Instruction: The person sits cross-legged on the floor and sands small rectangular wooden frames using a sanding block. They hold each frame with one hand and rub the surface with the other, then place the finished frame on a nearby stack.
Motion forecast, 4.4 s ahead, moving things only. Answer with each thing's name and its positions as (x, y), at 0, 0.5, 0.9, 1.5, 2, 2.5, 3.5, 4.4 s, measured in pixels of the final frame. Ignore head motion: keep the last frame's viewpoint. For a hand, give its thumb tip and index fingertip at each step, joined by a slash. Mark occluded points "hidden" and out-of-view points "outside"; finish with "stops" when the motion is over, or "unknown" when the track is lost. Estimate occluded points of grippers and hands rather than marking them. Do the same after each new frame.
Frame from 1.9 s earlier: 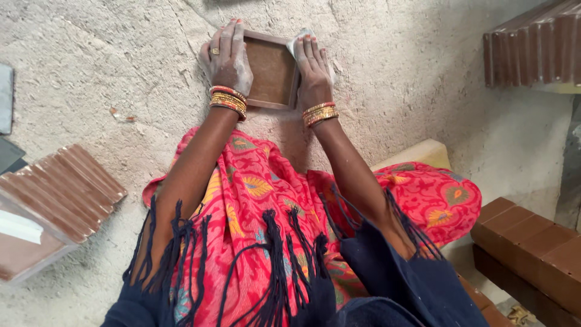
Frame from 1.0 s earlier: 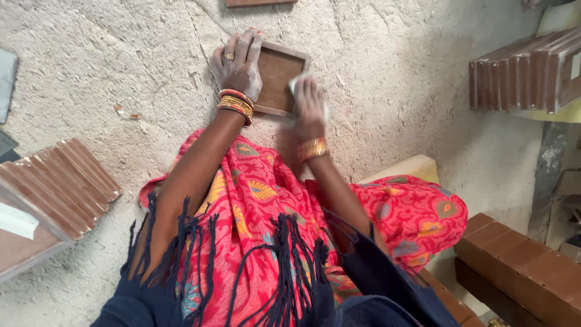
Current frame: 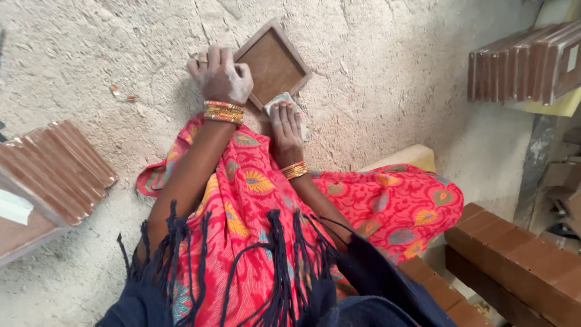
square wooden frame: (270, 65) (270, 70) (261, 60) (261, 59) (262, 59) (262, 61) (276, 54) (264, 39)
white-grey sanding block: (285, 114) (290, 113) (307, 69) (306, 53) (304, 47) (305, 48) (290, 113) (307, 51)
left hand: (236, 65)/(230, 54) (255, 58)/(257, 26) (232, 56)/(237, 16) (235, 56)/(239, 16) (237, 53)/(241, 15) (237, 54)/(244, 14) (247, 42)/(234, 38) (237, 25)/outside
right hand: (273, 125)/(280, 102) (283, 116)/(283, 93) (305, 69)/(299, 42) (300, 64)/(296, 29) (297, 53)/(291, 19) (306, 51)/(293, 13) (273, 113)/(277, 92) (299, 47)/(292, 15)

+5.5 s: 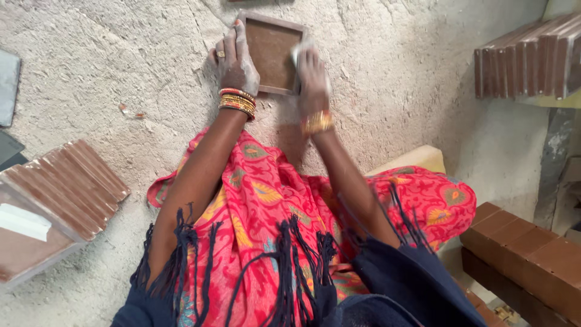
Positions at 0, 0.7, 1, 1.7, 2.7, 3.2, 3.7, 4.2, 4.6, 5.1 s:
square wooden frame: (271, 55) (272, 55) (275, 56) (277, 56) (284, 49) (265, 49) (230, 43) (259, 72) (285, 64) (287, 67)
white-grey sanding block: (309, 64) (304, 98) (309, 36) (322, 54) (290, 117) (317, 135) (311, 113) (321, 113) (298, 109) (301, 80)
left hand: (244, 53)/(235, 17) (260, 26)/(253, 1) (258, 19)/(242, 12) (251, 46)/(234, 47) (255, 46)/(237, 41) (263, 33)/(242, 14) (241, 8)/outside (309, 30)/(267, 6) (291, 66)/(280, 36) (299, 57)/(276, 47)
right hand: (294, 84)/(303, 44) (301, 98)/(297, 70) (316, 46)/(299, 14) (326, 68)/(314, 32) (281, 128)/(282, 103) (316, 135)/(319, 123) (310, 100)/(311, 88) (316, 95)/(319, 84) (291, 95)/(303, 78) (305, 58)/(299, 63)

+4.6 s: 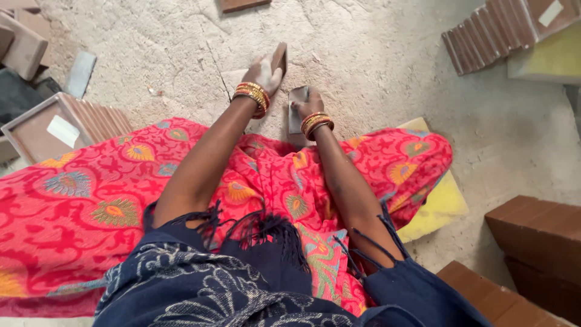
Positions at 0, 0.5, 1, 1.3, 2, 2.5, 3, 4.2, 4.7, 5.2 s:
square wooden frame: (278, 67) (282, 73) (291, 78) (289, 76) (295, 64) (292, 77) (299, 76) (288, 96) (292, 86) (293, 82)
white-grey sanding block: (297, 110) (298, 86) (304, 110) (304, 124) (308, 102) (296, 137) (301, 129) (278, 154) (294, 147) (299, 136)
left hand: (281, 66)/(273, 48) (288, 60)/(274, 61) (296, 64)/(285, 62) (296, 65)/(284, 61) (295, 65)/(287, 52) (302, 71)/(287, 45) (310, 71)/(300, 50) (293, 93)/(284, 74) (295, 85)/(289, 72) (296, 80)/(292, 65)
right hand: (289, 97)/(299, 84) (298, 67)/(295, 73) (298, 95)/(299, 90) (292, 105)/(294, 102) (298, 78)/(291, 83) (291, 116)/(291, 108) (294, 102)/(298, 100) (273, 132)/(280, 125) (286, 122)/(287, 116) (287, 117)/(290, 110)

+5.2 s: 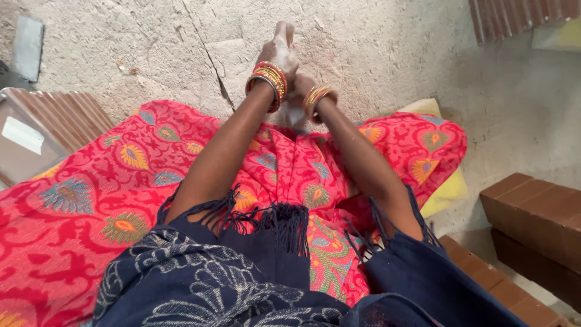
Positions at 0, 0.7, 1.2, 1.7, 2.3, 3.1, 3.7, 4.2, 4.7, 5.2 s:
square wooden frame: (289, 45) (275, 77) (283, 60) (283, 61) (285, 61) (285, 60) (284, 57) (286, 34) (285, 41) (298, 57)
white-grey sanding block: (295, 107) (292, 92) (290, 81) (287, 85) hidden hidden (285, 81) (299, 93) (306, 104) (313, 100)
left hand: (292, 43)/(287, 24) (275, 65)/(273, 53) (283, 41)/(276, 36) (277, 39)/(283, 33) (285, 40)/(290, 36) (289, 40)/(294, 38) (283, 27)/(293, 27) (309, 17)/(290, 6) (301, 18)/(285, 30) (309, 31)/(298, 46)
right hand: (281, 87)/(285, 78) (264, 135)/(256, 130) (283, 91)/(279, 86) (281, 92)/(273, 90) (283, 89)/(275, 89) (279, 97)/(273, 94) (280, 89)/(279, 86) (291, 85)/(303, 75) (304, 96)/(309, 85) (317, 59)/(312, 59)

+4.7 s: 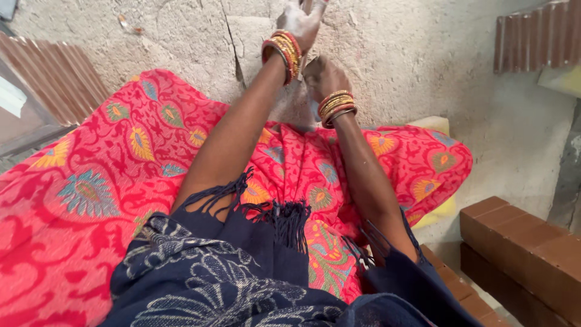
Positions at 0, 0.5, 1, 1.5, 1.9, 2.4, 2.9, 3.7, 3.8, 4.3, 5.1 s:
square wooden frame: (307, 13) (316, 32) (315, 10) (265, 56) (293, 25) (287, 41) (293, 45) (240, 33) (236, 32) (246, 27) (259, 16)
white-grey sanding block: (312, 84) (321, 80) (330, 77) (287, 37) (316, 10) hidden hidden (353, 33) (349, 29) (335, 24) (308, 34)
left hand: outside/(307, 1) (335, 7)/(317, 21) outside (302, 20)/(289, 15) outside (290, 21)/(277, 14) (292, 31)/(290, 17) (223, 18)/outside (221, 28)/outside (230, 27)/outside (238, 34)/(220, 4)
right hand: (312, 75)/(319, 64) (333, 40)/(328, 38) (307, 50)/(305, 43) (292, 60)/(291, 56) (318, 5)/(319, 8) (276, 77)/(271, 76) (279, 78)/(270, 78) (354, 12)/(362, 6) (352, 8)/(359, 1) (339, 3)/(348, 2) (310, 31)/(312, 18)

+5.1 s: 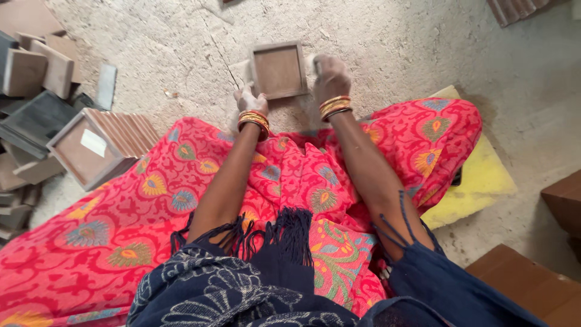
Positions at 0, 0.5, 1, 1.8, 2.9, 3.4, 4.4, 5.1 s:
square wooden frame: (279, 71) (295, 80) (306, 83) (298, 65) (308, 77) (313, 79) (316, 72) (331, 80)
white-grey sanding block: (319, 69) (329, 97) (334, 54) (388, 80) (330, 95) (331, 48) (337, 53) (319, 61)
left hand: (265, 89)/(248, 72) (314, 109)/(269, 71) (329, 111)/(283, 75) (329, 88)/(319, 71) (306, 107)/(291, 49) (304, 66)/(294, 43) (318, 89)/(309, 95) (325, 100)/(317, 106)
right hand: (320, 66)/(318, 56) (325, 106)/(321, 85) (337, 70)/(326, 47) (379, 77)/(389, 63) (332, 111)/(328, 86) (336, 60)/(322, 33) (356, 64)/(335, 31) (317, 75)/(309, 50)

